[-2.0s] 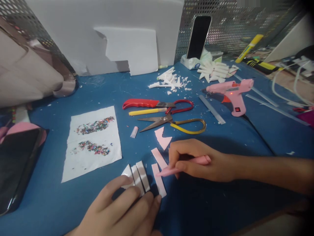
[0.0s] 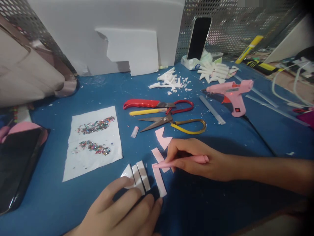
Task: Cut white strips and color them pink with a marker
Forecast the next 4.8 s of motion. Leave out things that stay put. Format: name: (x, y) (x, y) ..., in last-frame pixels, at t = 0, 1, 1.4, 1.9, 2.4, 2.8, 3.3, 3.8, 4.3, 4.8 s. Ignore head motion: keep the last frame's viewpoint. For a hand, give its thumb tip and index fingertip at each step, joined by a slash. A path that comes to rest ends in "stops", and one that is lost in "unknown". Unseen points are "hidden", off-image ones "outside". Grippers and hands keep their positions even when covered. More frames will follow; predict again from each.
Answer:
pink marker: (182, 162) (187, 172) (190, 179) (189, 175) (189, 175) (192, 174) (207, 148) (200, 149) (194, 155) (195, 153)
long pink-colored strip: (159, 180) (160, 180) (160, 179) (160, 179) (160, 180) (167, 178) (168, 178) (168, 178) (164, 181) (167, 181)
left hand: (158, 228)/(161, 203) (161, 223)/(162, 201) (160, 225)/(161, 202) (159, 220)/(160, 202) (161, 228)/(162, 204) (160, 225)/(162, 202) (159, 228)/(161, 204) (160, 223)/(160, 201) (162, 230)/(162, 204) (162, 224)/(164, 202)
right hand: (171, 166)/(172, 165) (177, 176)/(177, 181) (179, 180)/(181, 187) (176, 173)/(180, 182) (177, 171)/(180, 183) (179, 168)/(183, 183) (200, 127)/(199, 153) (191, 129)/(193, 155) (184, 140)/(187, 162) (187, 135)/(191, 157)

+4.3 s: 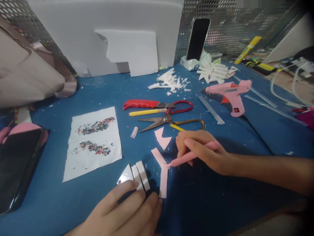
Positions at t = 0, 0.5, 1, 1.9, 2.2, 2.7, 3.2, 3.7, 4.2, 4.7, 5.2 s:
pink marker: (193, 155) (194, 153) (190, 156) (182, 162) (185, 169) (185, 176) (185, 171) (191, 174) (193, 179) (186, 163) (183, 162)
left hand: (161, 229)/(162, 203) (161, 223)/(163, 202) (163, 225)/(170, 205) (163, 225)/(166, 204) (163, 223)/(165, 202) (167, 235)/(167, 197) (157, 218)/(165, 204) (154, 211)/(166, 203) (147, 209)/(164, 204) (154, 219)/(164, 203) (159, 221)/(164, 202)
right hand: (183, 140)/(186, 162) (186, 136)/(190, 157) (180, 146)/(183, 161) (172, 164)/(177, 165) (175, 174)/(178, 173) (179, 178)/(178, 181) (177, 174)/(171, 174) (181, 176)/(191, 178) (184, 179)/(194, 182) (178, 162)/(180, 170) (175, 163)/(175, 167)

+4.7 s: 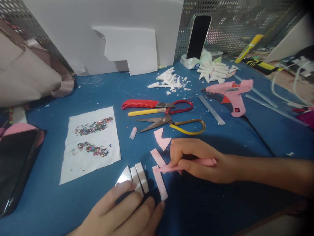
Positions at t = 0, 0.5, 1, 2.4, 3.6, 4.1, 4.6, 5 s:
pink marker: (186, 166) (183, 164) (190, 171) (186, 167) (184, 167) (186, 168) (187, 173) (188, 175)
long pink-colored strip: (160, 183) (160, 182) (160, 183) (157, 176) hidden hidden (158, 173) (158, 173)
left hand: (153, 223)/(163, 206) (158, 226)/(163, 205) (161, 230)/(165, 206) (155, 221)/(163, 199) unknown
right hand: (178, 165)/(180, 173) (174, 166)/(175, 169) (178, 168)/(183, 178) (176, 168)/(178, 172) (177, 173)/(177, 175) (174, 174)/(177, 176) (177, 179)/(178, 182) (178, 182)/(178, 184)

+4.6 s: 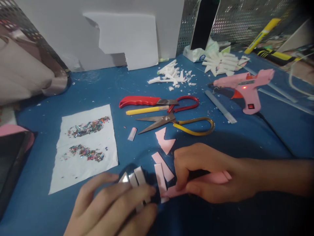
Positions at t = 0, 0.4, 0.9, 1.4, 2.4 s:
pink marker: (196, 185) (197, 188) (197, 190) (198, 188) (196, 192)
long pink-colored strip: (161, 182) (161, 182) (161, 182) (160, 185) (159, 190)
left hand: (150, 219)/(150, 205) (137, 200)/(150, 168) (159, 204)/(149, 153) (153, 194)/(151, 151) (156, 194)/(158, 161)
right hand: (185, 193)/(185, 194) (186, 197)/(185, 198) (186, 199)/(185, 199) (186, 197)/(188, 195) (188, 212)/(181, 199)

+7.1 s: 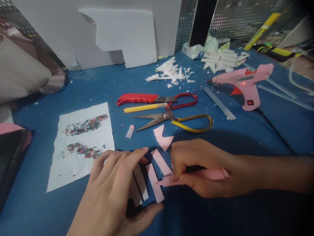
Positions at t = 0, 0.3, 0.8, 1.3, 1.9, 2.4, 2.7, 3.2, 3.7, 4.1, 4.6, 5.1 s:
pink marker: (192, 178) (194, 185) (188, 166) (196, 182) (192, 172) (189, 166) (188, 163) (186, 163) (186, 163) (184, 164) (188, 172) (192, 182)
right hand: (179, 184)/(190, 184) (185, 192)/(194, 193) (176, 167)/(184, 173) (182, 175)/(191, 188) (180, 169)/(193, 180) (177, 164)/(182, 172) (176, 163)/(183, 170) (176, 165)/(180, 169) (175, 166)/(178, 168) (173, 171)/(177, 170) (174, 169)/(188, 177) (181, 173)/(190, 185)

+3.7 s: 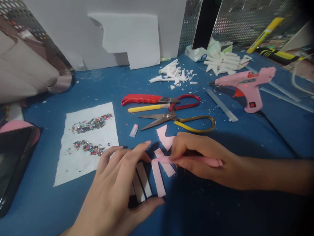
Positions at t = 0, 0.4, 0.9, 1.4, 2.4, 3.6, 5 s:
pink marker: (188, 161) (187, 162) (190, 170) (195, 180) (196, 172) (191, 158) (194, 184)
right hand: (178, 164)/(181, 167) (176, 169)/(180, 168) (177, 167)/(191, 175) (183, 171)/(192, 183) (181, 161)/(194, 174) (180, 152)/(187, 164) (182, 193)/(192, 195)

